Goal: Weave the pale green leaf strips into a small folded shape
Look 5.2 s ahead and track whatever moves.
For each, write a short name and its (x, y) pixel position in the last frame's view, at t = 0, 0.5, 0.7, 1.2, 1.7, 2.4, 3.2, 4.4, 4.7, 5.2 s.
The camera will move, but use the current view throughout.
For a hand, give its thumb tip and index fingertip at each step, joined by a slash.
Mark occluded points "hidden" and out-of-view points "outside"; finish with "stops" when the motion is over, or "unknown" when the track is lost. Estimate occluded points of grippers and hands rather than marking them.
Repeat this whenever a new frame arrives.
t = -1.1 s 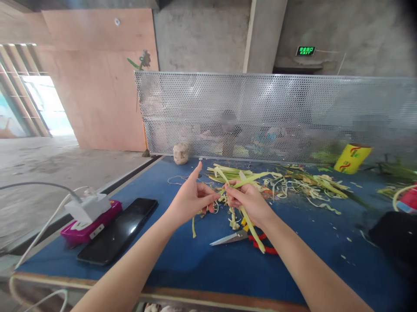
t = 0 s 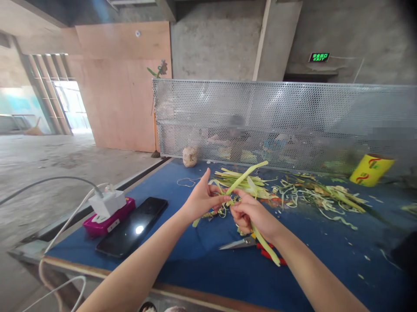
pale green woven leaf strips: (231, 197) (229, 197) (229, 195) (233, 193) (224, 188) (229, 188) (222, 192) (231, 198) (232, 201) (232, 202)
left hand: (232, 200)/(209, 168) (227, 190)/(207, 164) (225, 187)/(203, 160) (231, 195)/(208, 168) (223, 188)/(211, 174) (227, 191)/(210, 169) (224, 192)/(205, 165) (235, 206)/(215, 175) (233, 203)/(211, 175) (232, 209)/(221, 175)
right hand: (232, 209)/(228, 194) (228, 193)/(230, 209) (228, 193)/(229, 207) (234, 189)/(232, 192) (226, 206)/(219, 199) (237, 194)/(235, 194) (226, 204)/(226, 210) (239, 200)/(230, 191) (240, 207)/(226, 195) (235, 202)/(236, 203)

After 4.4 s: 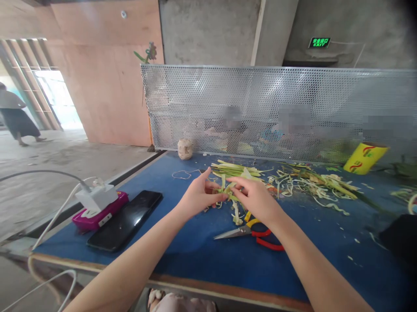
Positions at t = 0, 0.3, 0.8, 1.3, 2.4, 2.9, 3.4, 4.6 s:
pale green woven leaf strips: (225, 189) (226, 192) (227, 193) (228, 192) (218, 191) (214, 189) (221, 189) (217, 187)
left hand: (229, 197)/(209, 167) (226, 194)/(205, 166) (226, 200)/(216, 166) (229, 195)/(218, 166) (224, 192)/(223, 181) (224, 189)/(221, 182) (222, 187)/(205, 178) (222, 188)/(220, 190)
right hand: (234, 190)/(224, 182) (234, 198)/(220, 186) (229, 193)/(230, 194) (229, 186)/(235, 199) (228, 196)/(217, 191) (225, 199)/(212, 192) (230, 196)/(217, 193) (218, 207)/(206, 205)

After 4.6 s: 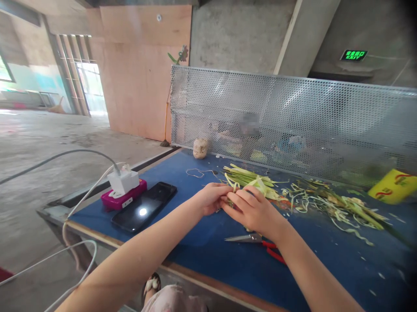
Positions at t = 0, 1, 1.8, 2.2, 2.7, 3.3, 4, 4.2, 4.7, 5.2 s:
pale green woven leaf strips: (235, 188) (239, 184) (226, 178) (244, 187) (243, 194) (244, 194) (236, 183) (232, 176) (233, 181) (231, 184)
left hand: (240, 190)/(236, 192) (239, 189)/(236, 180) (231, 173)/(227, 174) (247, 192)/(243, 178) (248, 199)/(247, 186) (251, 202)/(252, 202) (240, 183)/(234, 175) (235, 179)/(228, 177) (237, 174)/(236, 180) (235, 173)/(234, 180)
right hand: (233, 208)/(222, 204) (243, 203)/(233, 197) (236, 215)/(226, 202) (247, 184)/(240, 184) (260, 180)/(264, 168) (244, 180)/(246, 182) (238, 194)/(239, 188) (243, 195)/(246, 195) (239, 199)/(221, 194) (234, 194)/(236, 188)

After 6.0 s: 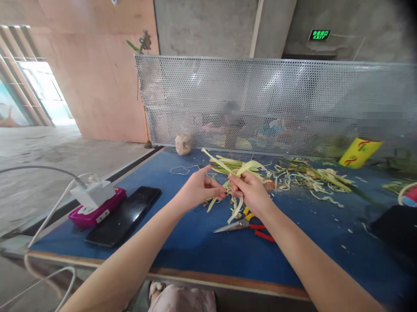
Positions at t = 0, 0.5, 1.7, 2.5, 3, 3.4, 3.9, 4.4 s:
pale green woven leaf strips: (233, 177) (227, 179) (225, 178) (224, 176) (223, 179) (225, 182) (228, 184) (217, 178)
left hand: (228, 191)/(214, 164) (223, 179)/(208, 155) (226, 178)/(211, 158) (221, 175)/(210, 154) (225, 176)/(216, 161) (232, 186)/(223, 163) (234, 190)/(219, 162) (221, 177)/(201, 152)
right hand: (229, 175)/(232, 178) (227, 174)/(229, 187) (224, 178)/(214, 181) (227, 179)/(221, 175) (226, 179)/(223, 178) (230, 174)/(227, 176) (239, 168)/(233, 172) (220, 190)/(226, 201)

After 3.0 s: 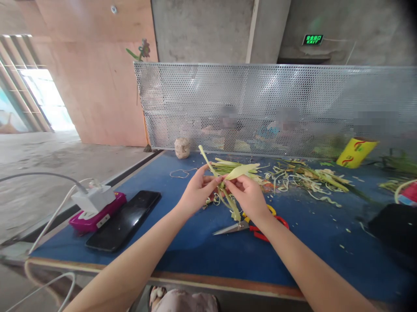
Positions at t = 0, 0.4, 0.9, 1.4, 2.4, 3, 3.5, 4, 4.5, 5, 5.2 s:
pale green woven leaf strips: (222, 182) (224, 184) (227, 187) (216, 181) (224, 186) (227, 185) (231, 181) (226, 183) (224, 186) (226, 186) (225, 183)
left hand: (223, 178)/(215, 164) (230, 188)/(221, 166) (233, 193)/(218, 164) (220, 180)/(200, 156) (224, 188)/(195, 151) (223, 189)/(203, 156) (227, 195)/(212, 168) (230, 196)/(210, 158) (229, 189)/(209, 153) (230, 189)/(206, 156) (230, 185)/(218, 162)
right hand: (225, 181)/(222, 180) (229, 176)/(226, 178) (237, 170)/(232, 174) (219, 193)/(226, 203) (221, 190)/(213, 184) (221, 189)/(221, 186) (227, 179)/(227, 181) (230, 184)/(224, 178) (225, 188)/(224, 174) (230, 179)/(225, 175) (229, 179)/(226, 182)

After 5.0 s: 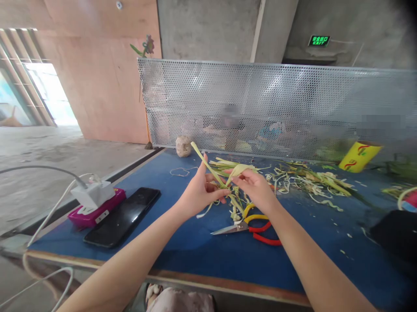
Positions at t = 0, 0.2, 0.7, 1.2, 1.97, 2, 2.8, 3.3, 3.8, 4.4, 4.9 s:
left hand: (230, 190)/(207, 155) (230, 185)/(219, 161) (233, 193)/(225, 171) (224, 179)/(203, 158) (221, 177)/(197, 151) (221, 178)/(197, 151) (224, 185)/(202, 154) (226, 199)/(202, 151) (221, 191)/(204, 155) (228, 197)/(213, 161) (226, 189)/(209, 157)
right hand: (231, 179)/(226, 175) (230, 179)/(227, 181) (231, 177)/(229, 181) (222, 186)/(214, 180) (224, 183)/(219, 193) (225, 183)/(219, 192) (229, 192)/(234, 198) (221, 195)/(217, 188) (223, 187)/(224, 190) (231, 175)/(226, 181) (226, 181)/(225, 184)

